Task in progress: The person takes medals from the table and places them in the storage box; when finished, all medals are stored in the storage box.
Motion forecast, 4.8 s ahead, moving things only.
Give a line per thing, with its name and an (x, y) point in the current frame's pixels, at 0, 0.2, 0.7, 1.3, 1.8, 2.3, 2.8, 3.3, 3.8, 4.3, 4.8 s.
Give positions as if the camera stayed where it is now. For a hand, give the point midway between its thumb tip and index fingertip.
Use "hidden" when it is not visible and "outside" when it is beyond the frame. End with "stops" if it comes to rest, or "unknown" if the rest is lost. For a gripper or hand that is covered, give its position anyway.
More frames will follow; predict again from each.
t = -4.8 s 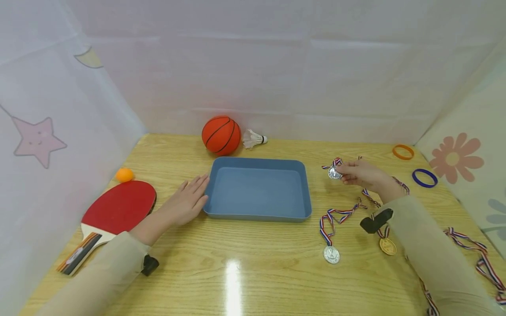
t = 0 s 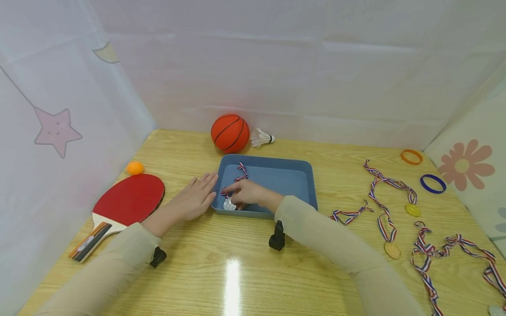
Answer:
larger silver medal with striped ribbon: (336, 255) (336, 255) (336, 255) (336, 255) (336, 255) (336, 255) (336, 255) (336, 256) (337, 255) (340, 245) (350, 232)
right hand: (220, 197) (218, 197) (215, 197) (217, 195) (241, 189) (302, 215) (327, 242) (327, 251) (328, 250) (332, 236) (336, 219)

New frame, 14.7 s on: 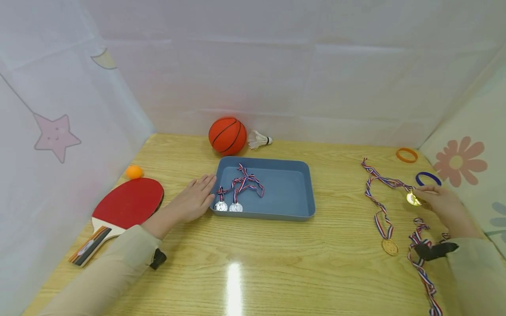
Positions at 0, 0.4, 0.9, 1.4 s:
yellow gold medal with striped ribbon: (412, 197) (413, 188) (408, 167) (405, 139)

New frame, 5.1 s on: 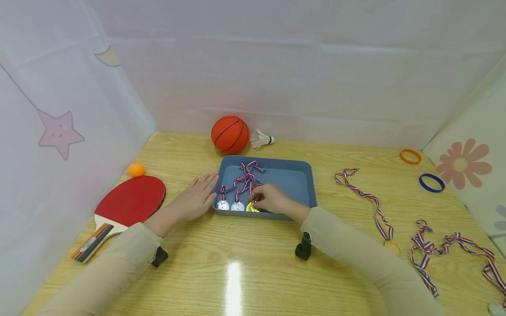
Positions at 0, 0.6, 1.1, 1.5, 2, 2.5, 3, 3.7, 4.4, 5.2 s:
bronze-gold medal with striped ribbon: (392, 248) (392, 248) (392, 248) (392, 248) (392, 248) (392, 248) (393, 249) (397, 226) (399, 184) (396, 133)
right hand: (244, 205) (244, 206) (262, 194) (319, 188) (375, 217) (383, 241) (382, 243) (385, 214) (391, 173) (392, 120)

